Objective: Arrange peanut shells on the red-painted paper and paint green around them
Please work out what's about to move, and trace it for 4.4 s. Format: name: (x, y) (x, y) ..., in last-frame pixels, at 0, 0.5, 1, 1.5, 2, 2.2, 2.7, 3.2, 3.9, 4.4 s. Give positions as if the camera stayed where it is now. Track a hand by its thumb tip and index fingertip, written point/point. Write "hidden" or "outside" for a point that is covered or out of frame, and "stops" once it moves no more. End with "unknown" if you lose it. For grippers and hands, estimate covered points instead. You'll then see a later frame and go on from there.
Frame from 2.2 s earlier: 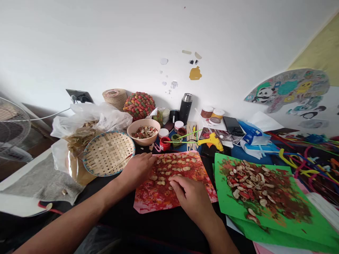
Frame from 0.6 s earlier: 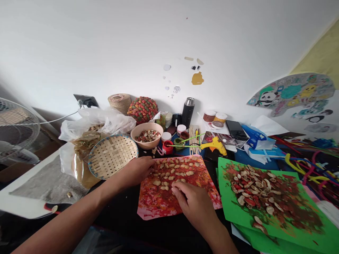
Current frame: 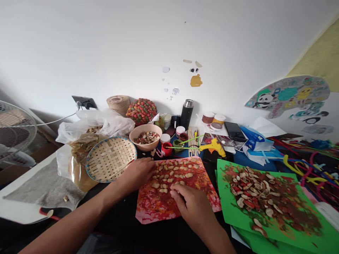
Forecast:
left hand: (154, 169)/(152, 172) (145, 175)/(150, 175) (148, 179)/(148, 181) (145, 170)/(141, 173) (145, 168)/(141, 170) (146, 175)/(145, 175) (150, 169)/(147, 169) (158, 167)/(156, 168) (157, 169)/(155, 171) (158, 166)/(156, 168)
right hand: (173, 191)/(168, 191) (174, 190)/(169, 191) (173, 190)/(169, 191) (174, 190)/(169, 190) (173, 190)/(169, 192) (173, 189)/(169, 191) (177, 186)/(171, 188) stops

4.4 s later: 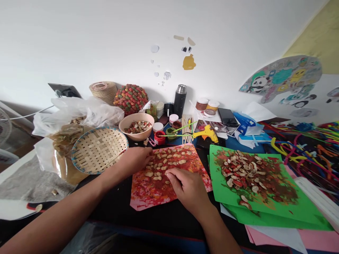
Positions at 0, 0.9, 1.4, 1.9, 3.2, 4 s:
left hand: (151, 155)/(149, 157) (153, 157)/(153, 158) (153, 157)/(151, 159) (155, 157)/(152, 160) (132, 144)/(131, 146) (144, 208)/(143, 215)
right hand: (169, 173)/(164, 177) (169, 173)/(164, 177) (168, 174)/(164, 177) (168, 174)/(164, 177) (168, 174)/(164, 177) (174, 154)/(172, 159)

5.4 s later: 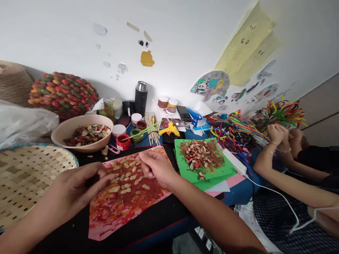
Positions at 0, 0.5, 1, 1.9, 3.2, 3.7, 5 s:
green paintbrush: (145, 129) (145, 129) (145, 129) (150, 125) (152, 124) (152, 125) (157, 127)
green paintbrush: (138, 134) (138, 134) (138, 134) (137, 136) (110, 127) (102, 125) (100, 124)
left hand: (112, 176)/(105, 181) (120, 170)/(118, 175) (117, 170)/(118, 174) (114, 166)/(110, 176) (115, 127)/(114, 133) (112, 122)/(112, 129) (108, 121)/(108, 122)
right hand: (137, 151)/(136, 162) (152, 137)/(151, 146) (149, 131)/(150, 133) (143, 122)/(148, 136) (149, 116)/(148, 128) (150, 115)/(150, 129) (151, 118)/(153, 133)

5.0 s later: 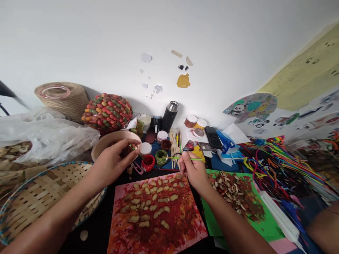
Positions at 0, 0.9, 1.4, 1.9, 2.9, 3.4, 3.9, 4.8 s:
green paintbrush: (186, 159) (186, 163) (197, 164) (186, 165) (188, 166) (191, 163) stops
red-tipped wooden stick: hidden hidden hidden hidden (132, 184) (132, 180) (129, 179) (128, 177)
left hand: (141, 150)/(139, 146) (121, 169)/(120, 168) unknown
right hand: (184, 151)/(180, 163) (184, 156)/(180, 166) (190, 156)/(185, 165) (184, 157)/(180, 167) (190, 158)/(184, 167) (191, 157)/(184, 166) (190, 157)/(184, 166) (199, 156)/(186, 165)

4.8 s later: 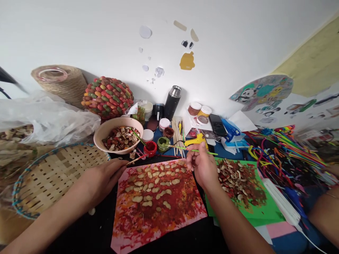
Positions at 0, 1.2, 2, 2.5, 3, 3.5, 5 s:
green paintbrush: (193, 150) (215, 171) (211, 170) (211, 168) (214, 173) (209, 173) (213, 174)
red-tipped wooden stick: (131, 162) (183, 160) (184, 160) (183, 159) (184, 159) (177, 162) (177, 162)
left hand: (125, 170)/(128, 166) (181, 160)/(182, 164) (180, 159)/(180, 164) (179, 159)/(179, 164) (179, 158)/(180, 162) (172, 163)/(173, 166) (172, 161)/(173, 165)
right hand: (202, 141)/(188, 150) (218, 163)/(207, 173) (210, 163)/(201, 172) (211, 162)/(202, 172) (214, 165)/(204, 175) (207, 165)/(198, 176) (213, 166)/(204, 177)

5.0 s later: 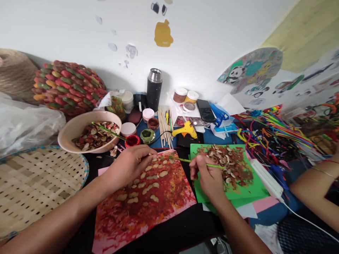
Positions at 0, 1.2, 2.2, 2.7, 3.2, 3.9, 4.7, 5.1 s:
green paintbrush: (199, 163) (201, 166) (198, 168) (201, 165) (202, 165) (194, 167) (196, 166) (186, 163)
red-tipped wooden stick: (160, 155) (173, 152) (171, 155) (171, 155) (170, 155) (160, 156) (151, 159) (150, 158)
left hand: (155, 155)/(157, 158) (171, 150)/(170, 155) (168, 155)/(168, 159) (168, 156)/(168, 160) (166, 157)/(168, 160) (154, 156)/(155, 159) (145, 161)/(148, 162) (145, 160)/(147, 162)
right hand: (198, 155)/(191, 167) (202, 158)/(194, 170) (199, 161)/(191, 173) (200, 158)/(192, 169) (204, 158)/(195, 169) (194, 159)/(186, 171) (197, 158)/(189, 170) (182, 155)/(176, 168)

